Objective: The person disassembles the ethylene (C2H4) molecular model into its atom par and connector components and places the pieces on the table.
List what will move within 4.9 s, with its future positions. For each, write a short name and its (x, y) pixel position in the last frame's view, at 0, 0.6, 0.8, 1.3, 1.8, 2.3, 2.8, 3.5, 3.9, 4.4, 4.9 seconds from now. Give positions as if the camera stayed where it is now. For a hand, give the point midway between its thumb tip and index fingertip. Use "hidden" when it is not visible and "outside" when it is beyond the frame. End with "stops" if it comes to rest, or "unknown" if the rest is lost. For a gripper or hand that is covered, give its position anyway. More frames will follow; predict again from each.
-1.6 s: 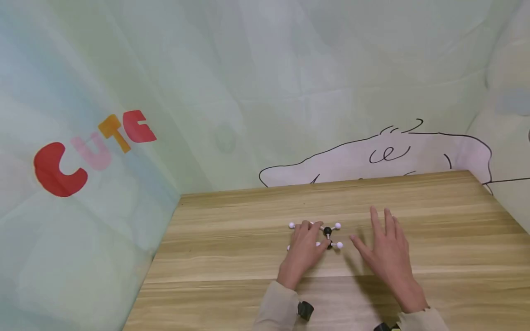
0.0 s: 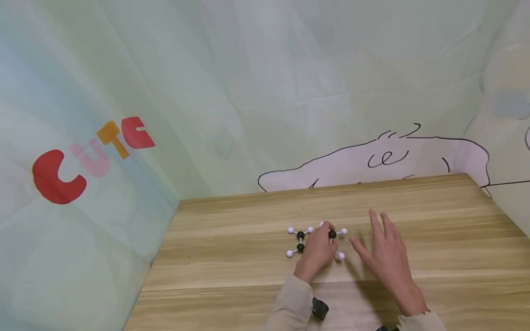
black and white ball-and-stick molecule model: (333, 242) (333, 242) (332, 243) (333, 245) (332, 244) (329, 242) (321, 239) (310, 234) stops
white hydrogen ball: (344, 232) (348, 233) (348, 235) (350, 238) (348, 238) (347, 237) (356, 235) (370, 229) (366, 230) (360, 230) (354, 232)
white connector stick: (339, 233) (342, 234) (341, 236) (343, 239) (341, 238) (340, 236) (331, 232) (319, 226) stops
white hydrogen ball: (322, 222) (326, 222) (324, 223) (327, 225) (325, 224) (324, 221) (314, 219) (301, 216) stops
black carbon ball: (332, 234) (334, 234) (333, 237) (334, 239) (332, 237) (329, 235) (321, 232) (309, 228) stops
right hand: (350, 222) (347, 221) (343, 223) (337, 230) (335, 235) (334, 235) (343, 233) (358, 228) (353, 228) (347, 229) (342, 231)

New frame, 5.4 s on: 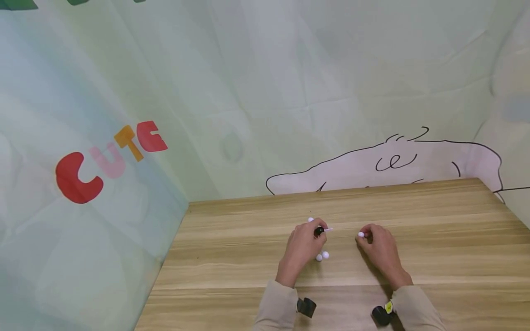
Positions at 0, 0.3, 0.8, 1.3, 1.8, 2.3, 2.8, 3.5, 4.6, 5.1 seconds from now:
black and white ball-and-stick molecule model: (320, 237) (320, 238) (320, 238) (320, 237) (320, 238) (321, 238) (324, 239) (326, 239) (317, 236) (305, 229)
white connector stick: (329, 229) (329, 229) (329, 230) (329, 230) (329, 230) (330, 231) (334, 232) (335, 235) (343, 234) (350, 240)
black carbon ball: (319, 231) (319, 231) (319, 231) (319, 232) (320, 232) (320, 232) (324, 233) (327, 234) (317, 226) (305, 222)
left hand: (316, 230) (316, 230) (316, 231) (316, 231) (317, 230) (316, 230) (319, 231) (323, 233) (309, 227) (299, 221)
right hand: (349, 233) (348, 233) (349, 234) (346, 232) (344, 232) (345, 230) (333, 221) (326, 234) (336, 234) (353, 235)

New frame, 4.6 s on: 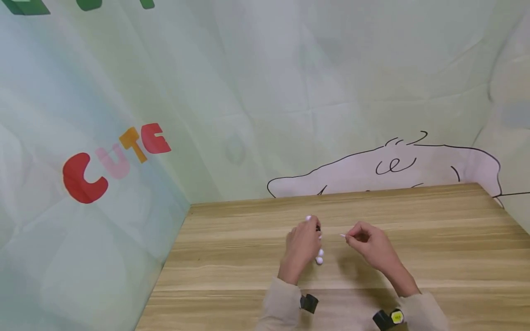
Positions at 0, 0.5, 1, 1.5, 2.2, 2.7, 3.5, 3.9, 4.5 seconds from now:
black and white ball-and-stick molecule model: (318, 238) (306, 231) (310, 232) (314, 235) (315, 237) (319, 242) (325, 248) (325, 251) (323, 255)
white connector stick: (344, 235) (351, 242) (358, 248) (356, 254) stops
white hydrogen ball: (309, 218) hidden hidden hidden hidden (322, 224) (343, 237) (342, 239) (343, 242)
black carbon ball: (318, 228) (306, 224) (310, 225) (314, 227) (315, 228) (318, 233) (327, 238) stops
left hand: (310, 229) (300, 223) (304, 224) (308, 227) (307, 227) (313, 232) (323, 239) (323, 241) (322, 245)
right hand: (336, 236) (353, 237) (350, 248) (348, 255) (346, 255) (343, 241) (329, 235) (329, 237) (329, 240)

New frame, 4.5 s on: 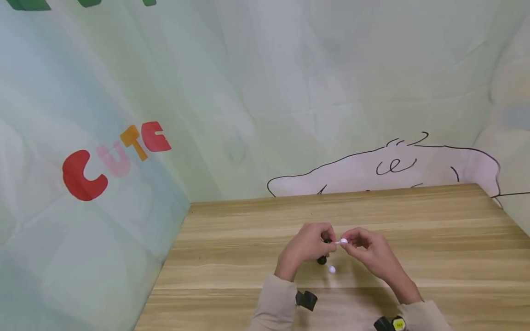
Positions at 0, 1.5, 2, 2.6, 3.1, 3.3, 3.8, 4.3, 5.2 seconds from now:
black and white ball-and-stick molecule model: (324, 255) (317, 258) (320, 257) (321, 253) (322, 252) (322, 251) (323, 255) (324, 255) (313, 244)
white hydrogen ball: (344, 242) (369, 235) (365, 237) hidden hidden hidden hidden hidden (366, 236)
white connector stick: (336, 243) (327, 242) (329, 242) (335, 239) (336, 240) (337, 240) (337, 242) (339, 245) (361, 249)
black carbon ball: (327, 241) (318, 245) (320, 245) (325, 241) (329, 239) (329, 238) (330, 241) (332, 242) (317, 230)
left hand: (323, 244) (314, 245) (316, 246) (320, 240) (322, 239) (322, 237) (323, 242) (322, 243) (311, 229)
right hand: (330, 240) (356, 234) (353, 235) (347, 224) (327, 239) (327, 240) (329, 243) (334, 244) (351, 250)

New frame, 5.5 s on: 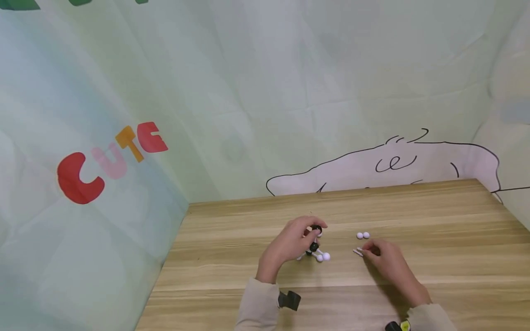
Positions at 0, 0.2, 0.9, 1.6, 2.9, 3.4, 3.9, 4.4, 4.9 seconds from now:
black and white ball-and-stick molecule model: (316, 244) (317, 246) (319, 246) (325, 251) (329, 239) (328, 242) (329, 242) (329, 243) (305, 233)
black carbon ball: (317, 229) (317, 231) (323, 231) (334, 239) (349, 238) (348, 241) (349, 242) (349, 244) (391, 229)
white connector stick: hidden hidden hidden hidden (339, 238) (337, 242) (339, 243) (339, 244) (315, 232)
left hand: (313, 228) (313, 233) (318, 232) (323, 236) (327, 240) (326, 243) (326, 245) (326, 246) (304, 234)
right hand: (351, 249) (351, 250) (352, 245) (335, 231) (335, 236) (334, 240) (336, 240) (336, 241) (377, 228)

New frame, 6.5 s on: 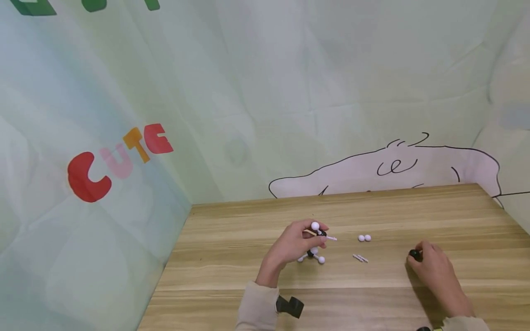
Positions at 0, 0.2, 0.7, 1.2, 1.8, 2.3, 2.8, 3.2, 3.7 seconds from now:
black and white ball-and-stick molecule model: (320, 234) (322, 235) (325, 236) (332, 242) (334, 247) (303, 233) (315, 232) (318, 233) (321, 233)
white connector stick: (331, 238) (333, 238) (336, 240) (344, 245) (344, 250) (367, 243) (369, 247) (365, 253) (362, 253)
left hand: (316, 235) (317, 235) (318, 236) (326, 243) (329, 248) (305, 234) (308, 232) (314, 234) (315, 235)
right hand: (401, 251) (401, 251) (402, 241) (349, 236) (334, 250) (356, 244) (359, 247) (356, 253) (352, 252)

